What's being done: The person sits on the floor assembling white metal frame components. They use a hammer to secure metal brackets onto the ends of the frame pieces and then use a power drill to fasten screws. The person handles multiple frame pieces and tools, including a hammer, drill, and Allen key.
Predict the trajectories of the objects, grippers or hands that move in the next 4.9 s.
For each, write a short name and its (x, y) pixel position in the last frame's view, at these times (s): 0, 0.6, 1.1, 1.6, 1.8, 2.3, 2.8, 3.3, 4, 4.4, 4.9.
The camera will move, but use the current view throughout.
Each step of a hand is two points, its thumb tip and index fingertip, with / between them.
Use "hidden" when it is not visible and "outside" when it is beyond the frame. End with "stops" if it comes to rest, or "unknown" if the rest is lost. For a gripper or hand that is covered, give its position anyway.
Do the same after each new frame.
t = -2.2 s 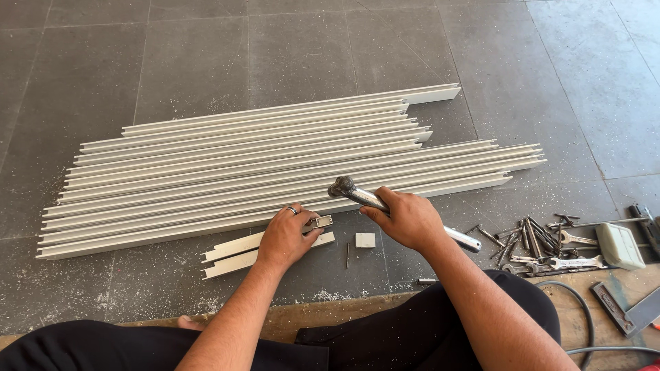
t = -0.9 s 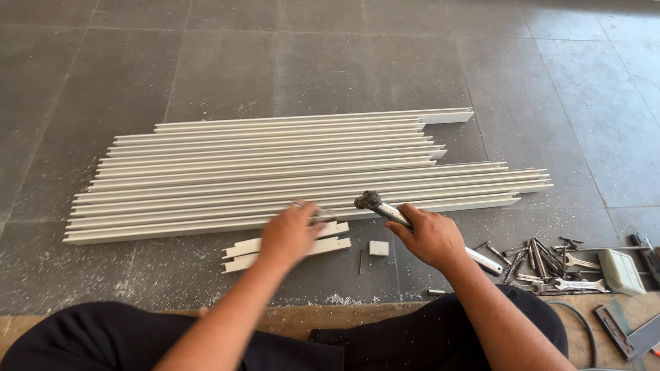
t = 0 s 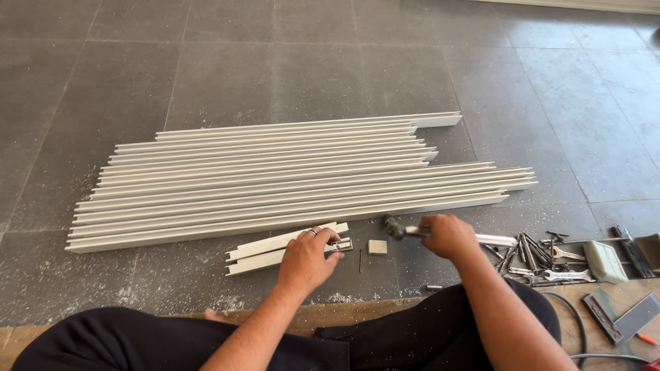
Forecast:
small metal bracket: (341, 245) (365, 221) (391, 202) (336, 249) (339, 245) (361, 224) (361, 224) (359, 222) (342, 243) stops
short white frame piece: (286, 241) (292, 240) (269, 233) (284, 254) stops
short white frame piece: (288, 258) (293, 256) (275, 220) (285, 236) stops
left hand: (345, 258)/(337, 243) (309, 273)/(301, 225) (284, 222)/(251, 220) (292, 234)/(263, 262) (276, 241)/(245, 263) (298, 236)/(301, 237) (298, 238)/(297, 241) (310, 276)/(314, 225) (339, 260)/(334, 236) (337, 255)/(334, 239) (338, 254)/(334, 239)
right hand: (425, 241)/(421, 234) (366, 232)/(368, 217) (389, 211)/(393, 199) (338, 258)/(336, 243) (339, 253)/(339, 239) (361, 232)/(364, 219) (360, 231)/(362, 219) (360, 230)/(363, 217) (350, 252)/(348, 234) (360, 245)/(358, 228) (393, 220)/(395, 205)

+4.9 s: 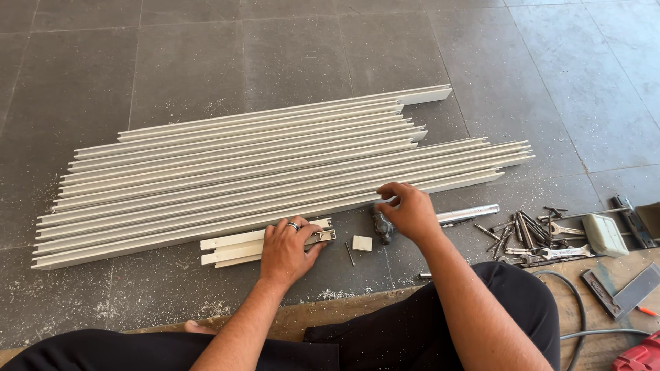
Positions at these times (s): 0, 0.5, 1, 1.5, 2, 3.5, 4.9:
ball-peen hammer with silver handle: (441, 217) (436, 217) (415, 230) (408, 233) (414, 221) (412, 219) (428, 226)
small metal bracket: (325, 236) (327, 235) (323, 238) (322, 238) (321, 226) (322, 218) (323, 220)
left hand: (322, 248)/(317, 232) (325, 247)/(318, 232) (321, 250)/(317, 234) (321, 250)/(317, 233) (319, 240)/(311, 224) (320, 230)/(313, 218) (323, 229)/(314, 216)
right hand: (378, 208)/(380, 192) (405, 228)/(394, 216) (380, 218)/(386, 202) (353, 228)/(358, 213) (377, 199)/(387, 194) (368, 199)/(379, 196) (375, 219)/(381, 206)

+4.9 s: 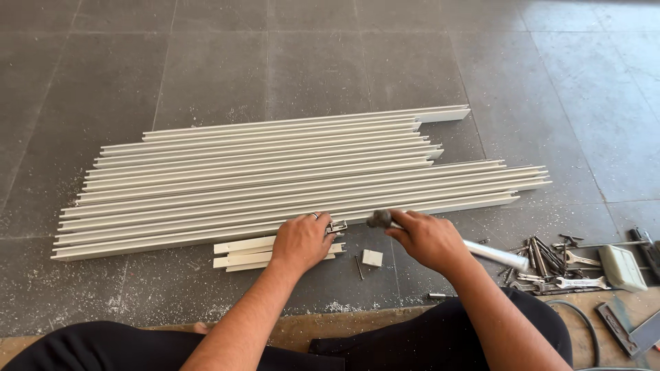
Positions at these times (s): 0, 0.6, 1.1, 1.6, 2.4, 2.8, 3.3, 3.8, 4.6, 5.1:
ball-peen hammer with silver handle: (441, 240) (443, 222) (437, 231) stops
small metal bracket: (336, 227) (326, 274) stops
red corded power drill: hidden outside outside outside (442, 245) (379, 232) (369, 232) (338, 227) (338, 228) (333, 226)
left hand: (335, 235)/(326, 222) (320, 283)/(314, 266) (307, 278)/(294, 248) (302, 266)/(296, 223) (319, 258)/(309, 223) (320, 261)/(312, 225) (320, 261)/(311, 226) (325, 265)/(312, 231) (327, 268)/(313, 233) (327, 266)/(317, 231)
right hand: (387, 230)/(393, 217) (411, 231)/(400, 211) outside outside (489, 283)/(454, 219) (410, 260)/(393, 207) (407, 260)/(385, 206) (392, 252)/(355, 215) (395, 248)/(346, 221) (397, 237)/(339, 227)

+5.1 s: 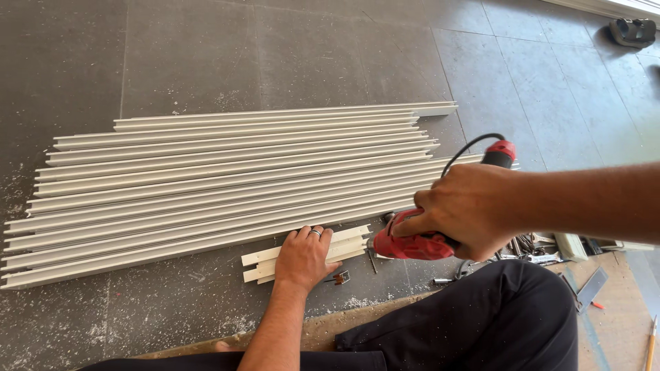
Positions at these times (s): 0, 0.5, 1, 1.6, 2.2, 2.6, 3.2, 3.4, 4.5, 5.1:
short white frame piece: (305, 261) (305, 261) (305, 261) (305, 261) (305, 261) (305, 261) (305, 261) (305, 261) (295, 256) (294, 249)
short white frame piece: (305, 245) (305, 245) (305, 245) (305, 245) (305, 245) (305, 245) (305, 245) (305, 245) (291, 271) (288, 266)
red corded power drill: (415, 239) (416, 239) (415, 239) (444, 220) (426, 224) (418, 219) (404, 231) (424, 222) (417, 215) (424, 206)
left hand: (339, 269)/(325, 234) (340, 268)/(328, 229) (341, 269)/(324, 237) (344, 269)/(324, 235) (342, 269)/(325, 235) (339, 268)/(324, 234) (342, 269)/(330, 232) (342, 270)/(328, 235) (289, 240)/(257, 285) (319, 280)/(320, 232)
right hand: (461, 245)/(389, 235) (457, 242)/(398, 236) (455, 243)/(395, 240) (477, 244)/(430, 202) (460, 243)/(411, 206) (456, 227)/(395, 209) (441, 232)/(387, 232) (459, 231)/(403, 215) (414, 252)/(438, 209) (427, 245)/(441, 196)

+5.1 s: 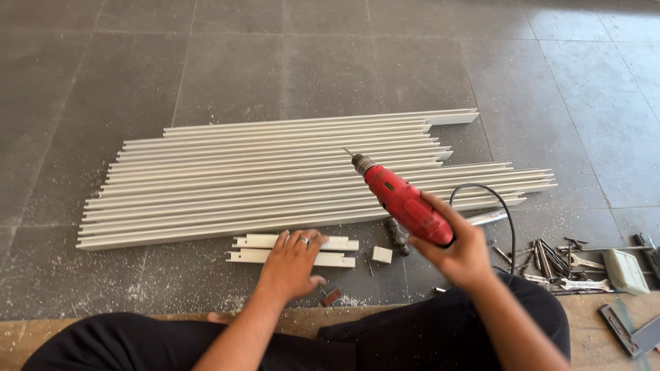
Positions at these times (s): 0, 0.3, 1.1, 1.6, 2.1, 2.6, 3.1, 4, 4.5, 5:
red corded power drill: (406, 204) (418, 231) (394, 233) (372, 231) (369, 231) (365, 230) (375, 232) (400, 218) (386, 218) (371, 221)
left hand: (321, 275)/(323, 230) (327, 261)/(321, 226) (330, 258)/(325, 224) (331, 258)/(329, 226) (330, 260)/(330, 225) (332, 260)/(332, 224) (333, 261)/(332, 224) stops
right hand: (409, 243)/(423, 194) (440, 264)/(417, 208) (421, 257)/(381, 217) (413, 235)/(354, 228) (411, 227)/(353, 237) (399, 224)/(351, 229) (410, 241)/(364, 224) (422, 245)/(391, 200) (408, 242)/(376, 201) (409, 222)/(356, 219)

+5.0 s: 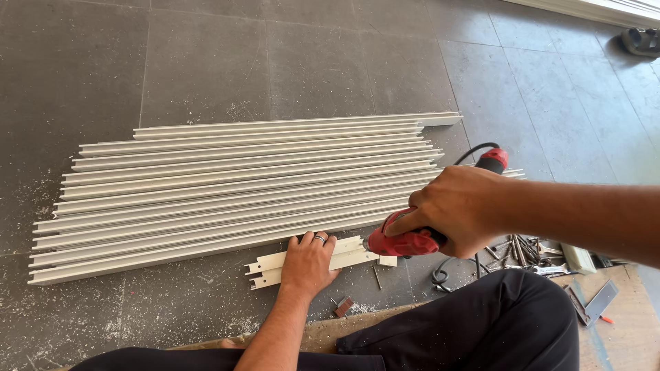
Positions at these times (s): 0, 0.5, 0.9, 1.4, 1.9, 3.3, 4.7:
short white frame piece: (313, 269) (313, 269) (313, 269) (320, 279) (316, 284) (309, 267) (315, 268)
red corded power drill: (404, 236) (412, 234) (459, 214) (449, 216) (444, 217) (441, 215) (436, 240)
left hand: (338, 275)/(331, 238) (337, 278)/(334, 240) (336, 275)/(323, 238) (331, 262)/(322, 243) (330, 269)/(322, 245) (336, 282)/(328, 234) (341, 272)/(328, 238)
right hand: (446, 238)/(386, 234) (453, 245)/(396, 228) (480, 247)/(468, 198) (463, 236)/(453, 208) (460, 240)/(447, 209) (457, 239)/(446, 204) (459, 269)/(423, 221)

